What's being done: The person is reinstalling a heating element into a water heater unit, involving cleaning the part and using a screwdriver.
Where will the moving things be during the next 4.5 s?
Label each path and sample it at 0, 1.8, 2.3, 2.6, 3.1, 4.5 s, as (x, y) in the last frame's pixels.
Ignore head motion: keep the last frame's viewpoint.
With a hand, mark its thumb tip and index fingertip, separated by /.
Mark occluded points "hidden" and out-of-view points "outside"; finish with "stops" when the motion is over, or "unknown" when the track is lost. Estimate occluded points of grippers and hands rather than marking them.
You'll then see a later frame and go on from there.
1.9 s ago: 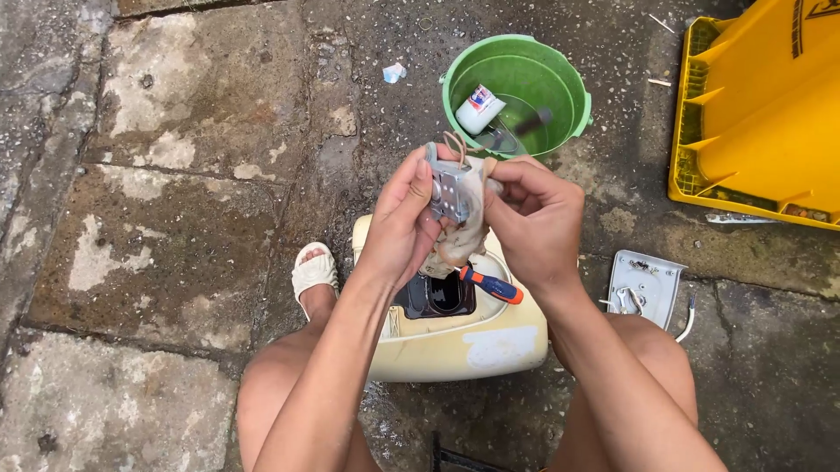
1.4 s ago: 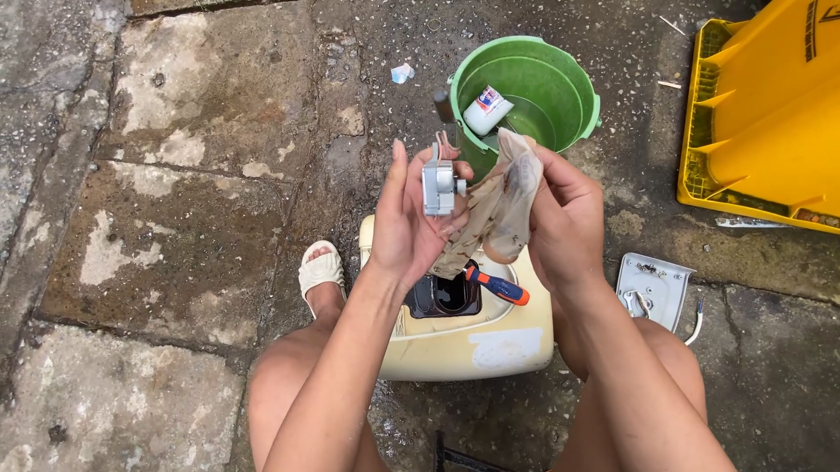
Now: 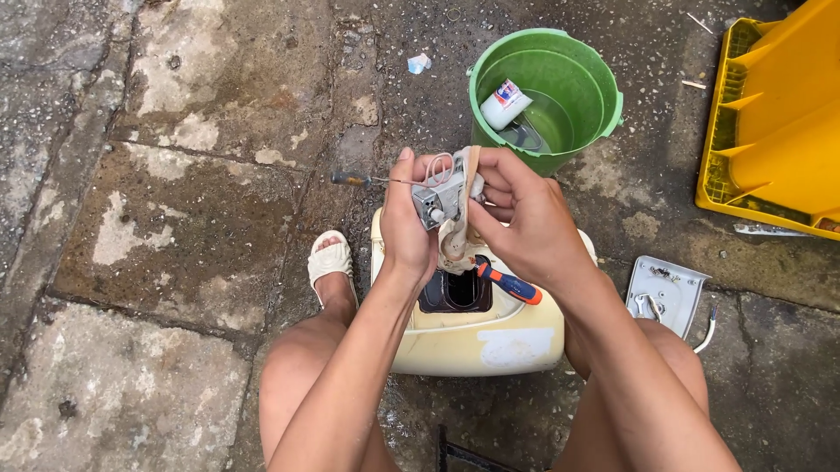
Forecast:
grey thermostat with wire probe: (437, 201) (336, 167) (385, 177) (393, 214) (409, 256) (464, 276)
stained beige cloth: (458, 223) (563, 61) (538, 123) stops
blue and orange screwdriver: (499, 278) (499, 278) (479, 266) (533, 258) (745, 262) (757, 281)
left hand: (404, 155)/(443, 164) (283, 136)/(333, 138) (359, 138)/(380, 155) (368, 177)/(385, 188) (428, 250)/(419, 236) (454, 294)/(459, 262)
right hand: (464, 208)/(457, 163) (602, 3)/(600, 8) (485, 283)/(486, 254) (530, 278)/(538, 258) (718, 227)/(724, 263) (749, 247)/(717, 256)

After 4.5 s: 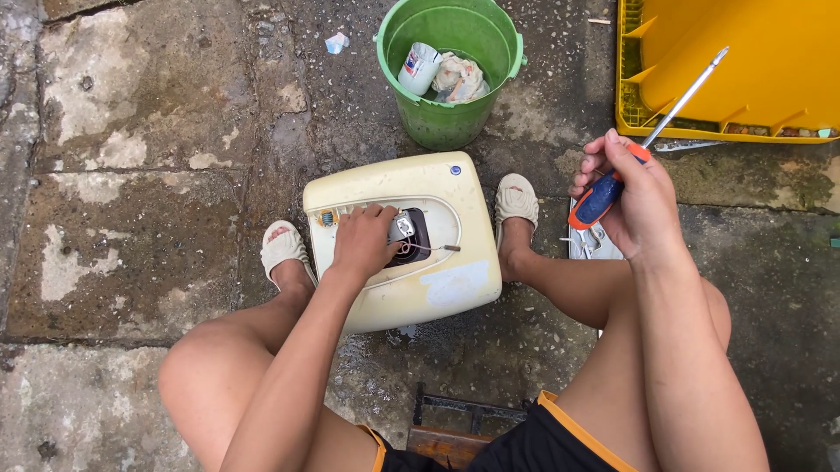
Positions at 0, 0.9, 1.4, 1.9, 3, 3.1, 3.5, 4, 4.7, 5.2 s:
grey thermostat with wire probe: (400, 228) (367, 240) (452, 190) hidden (672, 149) (678, 192) (596, 254) (585, 244) stops
blue and orange screwdriver: (627, 164) (573, 158) (516, 196) (501, 219) (744, 159) (725, 207) (611, 274) (639, 261) (556, 108) (593, 267)
left hand: (394, 247)/(393, 216) (358, 257)/(360, 232) (432, 204)/(443, 183) (407, 189)/(389, 171) (458, 210)/(442, 173) (461, 220)/(448, 186) (457, 221)/(454, 185) (443, 204)/(440, 199) (382, 181)/(382, 176) (397, 193)/(380, 169)
right hand: (610, 132)/(590, 148) (559, 128)/(549, 147) (479, 208)/(484, 188) (485, 216)/(489, 211) (675, 149)/(684, 136) (679, 188)/(687, 185) (600, 260)/(607, 266) (616, 246)/(616, 250) (539, 111)/(538, 111) (581, 270)/(590, 267)

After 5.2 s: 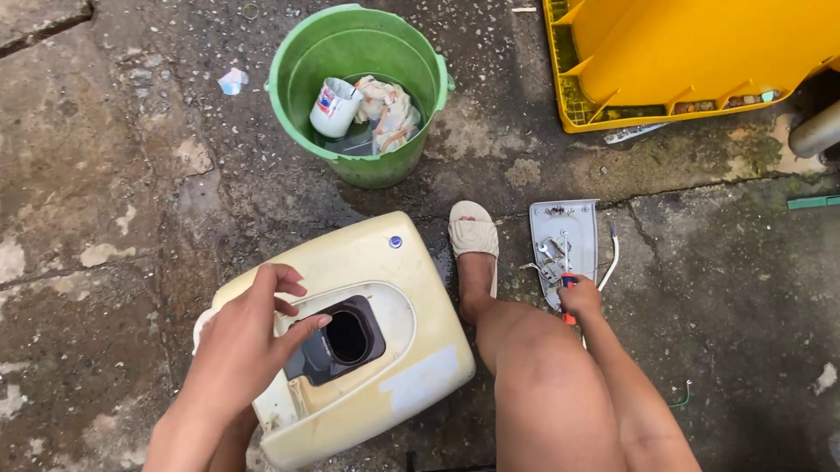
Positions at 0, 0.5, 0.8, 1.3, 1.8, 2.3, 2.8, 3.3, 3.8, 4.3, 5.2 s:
blue and orange screwdriver: (568, 282) (545, 278) (533, 283) (509, 300) stops
metal heating element: hidden hidden hidden hidden hidden hidden (341, 63) outside (346, 312) (341, 323) (312, 301)
black rubber gasket ring: hidden hidden hidden hidden hidden hidden (303, 65) outside (284, 354) (176, 417) (305, 359)
white cut plastic bottle with label: (335, 108) (335, 108) (335, 108) (335, 108) (341, 104) (348, 93) (370, 119) stops
left hand: (325, 321)/(298, 289) (358, 306)/(341, 279) (368, 295)/(353, 271) (329, 223)/(325, 211) (332, 127)/(339, 131) (308, 70)/(314, 66) (249, 89)/(253, 77) (202, 139)/(185, 100) (274, 353)/(262, 345) (133, 411)/(154, 394) (272, 289)/(290, 290)
right hand: (558, 289)/(566, 282) (542, 281)/(550, 280) (536, 289)/(541, 285) (391, 108)/(381, 104) (374, 163)/(374, 158) (369, 167)/(380, 163) (304, 79)/(319, 68) outside (329, 327)/(316, 304) (309, 297)/(315, 308) (286, 300)/(295, 320)

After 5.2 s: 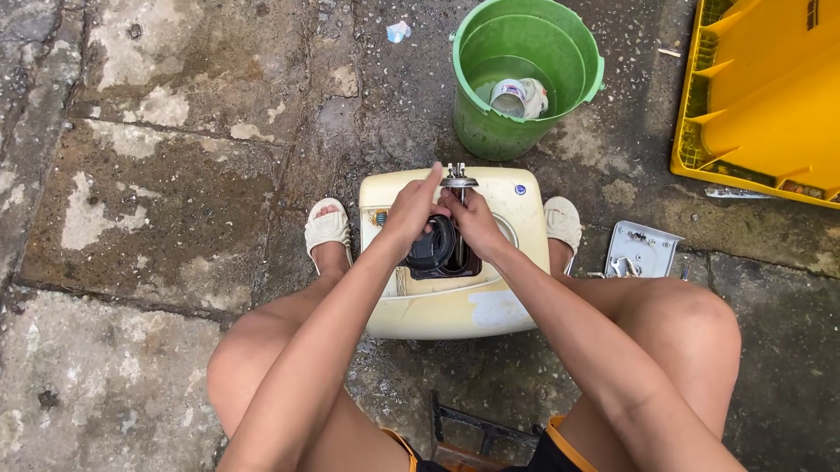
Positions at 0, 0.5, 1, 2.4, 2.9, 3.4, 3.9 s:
metal heating element: (458, 197) (453, 239) (451, 244) (458, 256) (453, 250) stops
black rubber gasket ring: (430, 243) (430, 276) (429, 284) (441, 291) (432, 292) (450, 293) (461, 292)
left hand: (441, 172)/(432, 190) (460, 231)/(443, 222) (454, 254)/(441, 233) (450, 240)/(433, 239) (449, 262)/(439, 249) (447, 252)/(440, 252) (445, 251)/(435, 257)
right hand: (439, 189)/(439, 207) (447, 256)/(448, 238) (554, 244)/(548, 212) (466, 248)/(462, 244) (463, 242)/(467, 238) stops

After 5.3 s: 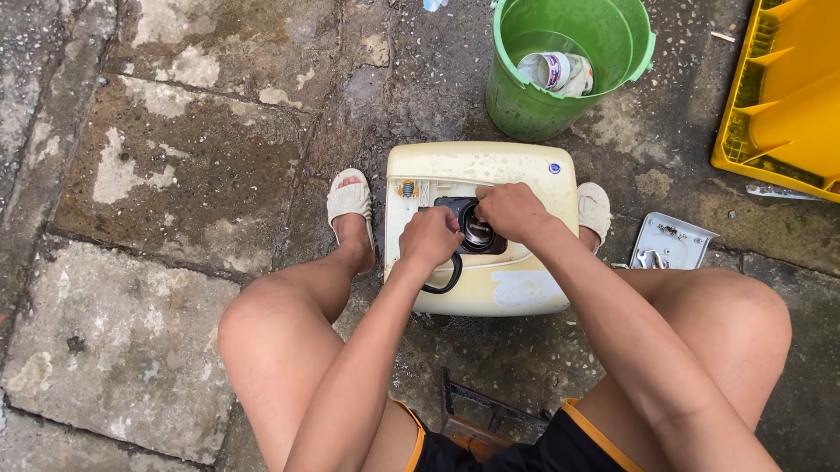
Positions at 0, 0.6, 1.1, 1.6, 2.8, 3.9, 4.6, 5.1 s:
metal heating element: (475, 229) (477, 226) hidden hidden (485, 230) (481, 228) (506, 199) (477, 204)
black rubber gasket ring: (441, 271) (455, 271) (435, 254) (439, 211) hidden (448, 264) (493, 214) (481, 168)
left hand: (457, 236)/(456, 230) (469, 237)/(457, 227) (474, 234)/(469, 231) (473, 225)/(475, 227) (461, 231)/(481, 226) (472, 233)/(462, 219) (501, 173)/(499, 160) (475, 139)/(472, 142)
right hand: (484, 216)/(492, 217) (484, 219)/(492, 222) (496, 217)/(499, 218) (498, 213)/(501, 217) (579, 203)/(568, 200) (496, 241)/(499, 220) (544, 213)/(546, 190) (483, 221)/(481, 228)

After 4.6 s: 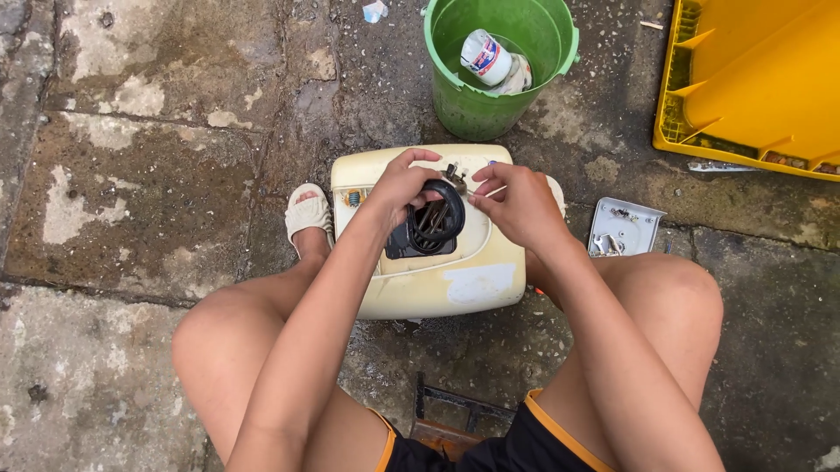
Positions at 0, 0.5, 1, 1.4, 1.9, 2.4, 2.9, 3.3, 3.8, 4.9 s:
metal heating element: (444, 197) (420, 204) (440, 111) (442, 83) (428, 51) (423, 52) (416, 65) (415, 71) (431, 111) (410, 141)
black rubber gasket ring: (436, 212) (420, 169) (401, 196) (442, 191) (455, 171) (430, 178) (428, 175) (428, 172) (427, 191) (395, 202)
left hand: (438, 172)/(436, 159) (409, 141)/(407, 144) (426, 115)/(414, 106) (452, 114)/(440, 89) (458, 86)/(444, 62) (438, 93)/(425, 57) (427, 85)/(408, 73) (439, 93)/(405, 82) (440, 129)/(413, 111) (401, 157)/(391, 135)
right hand: (477, 206)/(477, 184) (427, 220)/(427, 228) (470, 159)/(471, 149) (502, 65)/(490, 48) (447, 75)/(452, 53) (451, 74)/(444, 68) (444, 88)/(433, 85) (440, 95)/(434, 89) (467, 113)/(463, 94) (606, 282)/(609, 280)

